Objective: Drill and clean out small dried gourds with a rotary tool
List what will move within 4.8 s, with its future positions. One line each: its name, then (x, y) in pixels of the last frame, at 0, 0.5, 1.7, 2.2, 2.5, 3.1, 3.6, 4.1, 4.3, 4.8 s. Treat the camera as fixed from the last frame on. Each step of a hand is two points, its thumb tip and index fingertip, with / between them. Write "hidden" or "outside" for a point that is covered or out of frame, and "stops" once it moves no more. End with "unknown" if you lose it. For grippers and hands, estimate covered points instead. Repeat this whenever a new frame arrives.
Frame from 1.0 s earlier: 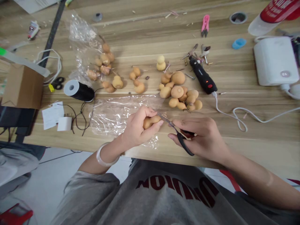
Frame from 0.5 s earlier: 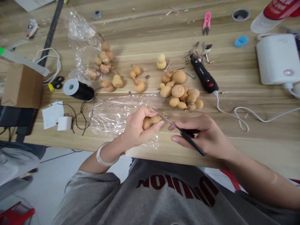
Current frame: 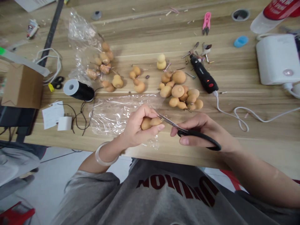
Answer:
black-handled scissors: (184, 131) (179, 133) hidden (176, 132) (177, 133) (177, 130) (233, 86) (246, 86) (239, 86) (242, 87)
small slim tan gourd: (150, 122) (152, 120) (152, 119) (152, 119) (151, 119) (149, 120) (140, 120) (146, 98) (154, 101) (159, 91)
left hand: (164, 128)/(153, 121) (165, 129)/(156, 121) (165, 127)/(154, 117) (163, 125)/(153, 118) (163, 123)/(154, 117) (164, 126)/(156, 120) (142, 108)/(145, 111) (142, 75)/(139, 84) (156, 82)/(149, 88) (163, 87)/(161, 74)
right hand: (174, 142)/(172, 141) (173, 134)/(168, 124) unknown

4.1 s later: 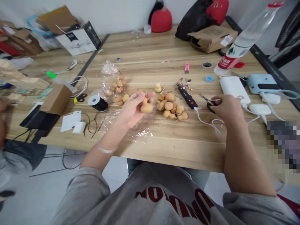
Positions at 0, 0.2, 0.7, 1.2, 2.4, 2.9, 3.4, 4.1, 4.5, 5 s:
small slim tan gourd: (146, 107) (151, 109) (155, 103) (143, 100) stops
small yellowish gourd: hidden hidden hidden hidden (175, 108) (178, 109) (167, 114) (162, 121) stops
left hand: (145, 93)/(143, 98) (152, 97)/(148, 100) (157, 100)/(156, 93) unknown
right hand: (204, 107)/(210, 100) (204, 109)/(207, 101) (205, 107)/(205, 102) (204, 102)/(206, 96) (181, 102)/(177, 104) (179, 103)/(178, 105) (170, 118)/(172, 113) (160, 135)/(163, 122) (164, 125)/(166, 119) (171, 100)/(163, 95)

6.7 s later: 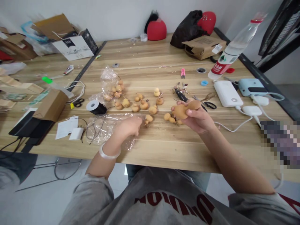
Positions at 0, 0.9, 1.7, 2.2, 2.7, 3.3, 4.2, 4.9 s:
large tan gourd: (185, 110) (140, 124) (125, 119) stops
orange-brown gourd with long stem: hidden hidden hidden (175, 110) (176, 102) (181, 109) (177, 111) (178, 111)
clear plastic bag: (112, 130) (121, 129) (129, 117) (135, 121) (136, 121) (138, 122) stops
left hand: (135, 133)/(136, 132) (134, 119)/(128, 116) (123, 103)/(115, 102) (130, 105)/(127, 103) (137, 111)/(135, 111) (139, 115)/(136, 115) (140, 114)/(137, 115) (140, 115)/(141, 116)
right hand: (186, 111)/(188, 108) (142, 125)/(144, 114) (129, 122)/(121, 124) (182, 109)/(172, 107) (178, 107)/(172, 106) (187, 107)/(176, 108) (181, 108)/(171, 110) (181, 107)/(176, 108)

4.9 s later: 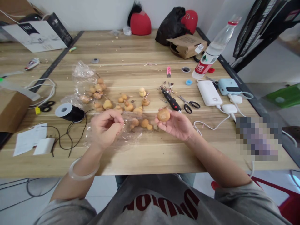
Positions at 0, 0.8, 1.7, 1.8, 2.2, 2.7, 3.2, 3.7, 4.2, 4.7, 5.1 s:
orange-brown gourd with long stem: (164, 115) (174, 103) (135, 122) (135, 122) (134, 120) (130, 123) (132, 130) (135, 137) (134, 140) (139, 146) (139, 151)
pale yellow gourd with short stem: (166, 127) (166, 127) (165, 127) (165, 129) (171, 121) (161, 123) (148, 129) (150, 132) (149, 132) (150, 139) (151, 142)
clear plastic bag: (121, 129) (119, 130) (112, 133) stops
left hand: (122, 122)/(122, 123) (127, 125)/(133, 131) (138, 124)/(130, 122) (137, 124)/(130, 122) (135, 122)/(134, 114) (145, 125)/(138, 131) (150, 136)/(149, 125) (151, 141)/(153, 127) (152, 143)/(147, 130) (154, 146)/(150, 136) (153, 150)/(154, 139)
right hand: (166, 110)/(161, 111) (181, 102)/(182, 97) (167, 130)/(165, 128) (169, 130)/(166, 131) (173, 115)/(166, 116) (165, 121)/(161, 117) (156, 131)/(153, 125) (158, 129)/(158, 130) (155, 133)/(152, 126) (156, 135)/(151, 131) (159, 143)/(156, 141)

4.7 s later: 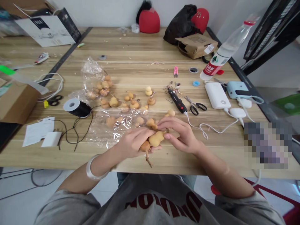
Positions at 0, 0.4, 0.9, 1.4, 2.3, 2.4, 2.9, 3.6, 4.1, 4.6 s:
orange-brown gourd with long stem: (145, 146) (145, 150) (148, 154) (144, 142) (138, 114) (139, 114) (144, 124) (170, 103) (164, 104) (164, 104)
pale yellow gourd with short stem: (156, 139) (157, 142) (159, 144) (160, 135) (157, 94) (155, 95) (158, 91) stops
light tan gourd with curved stem: (170, 113) (170, 113) (170, 113) (170, 113) (170, 113) (170, 113) (170, 113) (170, 113) (170, 113) (167, 121)
left hand: (160, 147)/(157, 136) (159, 150)/(161, 139) (158, 147)/(159, 138) (163, 149)/(158, 136) (145, 118)/(143, 115) (146, 118)/(144, 116) (145, 115)/(147, 122) (152, 141)/(146, 137) (143, 126)/(136, 134) (129, 122)/(117, 131)
right hand: (163, 136)/(158, 131) (166, 144)/(163, 141) (170, 143)/(163, 144) (172, 129)/(166, 134) (162, 93)/(155, 94) (160, 94)/(154, 93) (150, 113)/(147, 106) (175, 102)/(171, 101) (171, 105)/(168, 97) (175, 118)/(166, 117)

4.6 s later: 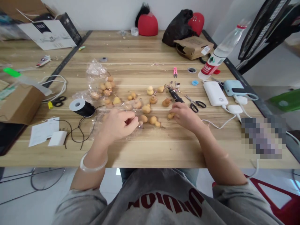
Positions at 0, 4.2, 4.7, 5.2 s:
light tan gourd with curved stem: (171, 116) (167, 120) (155, 125) (143, 116)
left hand: (135, 118)/(124, 127) (135, 121)/(123, 128) (158, 132)/(157, 120) (147, 113)/(140, 112)
right hand: (176, 115)/(168, 115) (170, 126)/(168, 118) (157, 132)/(155, 125) (180, 80)/(178, 80)

